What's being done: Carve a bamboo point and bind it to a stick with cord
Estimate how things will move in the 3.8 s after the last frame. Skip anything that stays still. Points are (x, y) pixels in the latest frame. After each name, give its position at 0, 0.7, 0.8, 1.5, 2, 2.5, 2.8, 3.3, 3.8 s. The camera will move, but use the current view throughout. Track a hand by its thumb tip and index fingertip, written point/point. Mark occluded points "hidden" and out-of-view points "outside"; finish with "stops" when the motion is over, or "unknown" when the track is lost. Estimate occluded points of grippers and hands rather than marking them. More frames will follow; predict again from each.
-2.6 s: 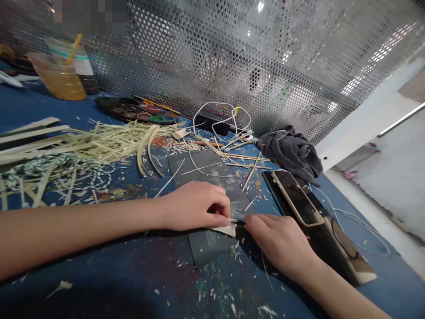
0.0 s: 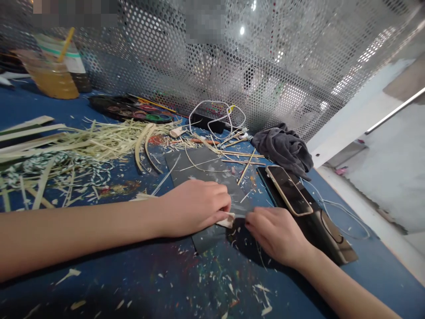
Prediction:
flat pale bamboo strip: (223, 221) (179, 191) (180, 191) (180, 190) (174, 189) stops
slim craft knife: (241, 216) (238, 215) (237, 216) (239, 212) (236, 217) (235, 226) (240, 218) (236, 219) (244, 207)
left hand: (228, 214)/(221, 217) (237, 229)/(224, 220) (238, 228)/(225, 221) (237, 227)/(228, 216) (234, 224)/(225, 222) (233, 227)/(220, 224) (233, 221)/(220, 222) (237, 227)/(227, 217) (242, 222)/(228, 212)
right hand: (248, 221)/(246, 231) (240, 222)/(246, 233) (240, 219)/(247, 234) (242, 216)/(249, 234) (240, 222)/(249, 240) (239, 227)/(250, 245) (246, 216)/(246, 227) (242, 222)/(249, 235) (256, 203)/(264, 221)

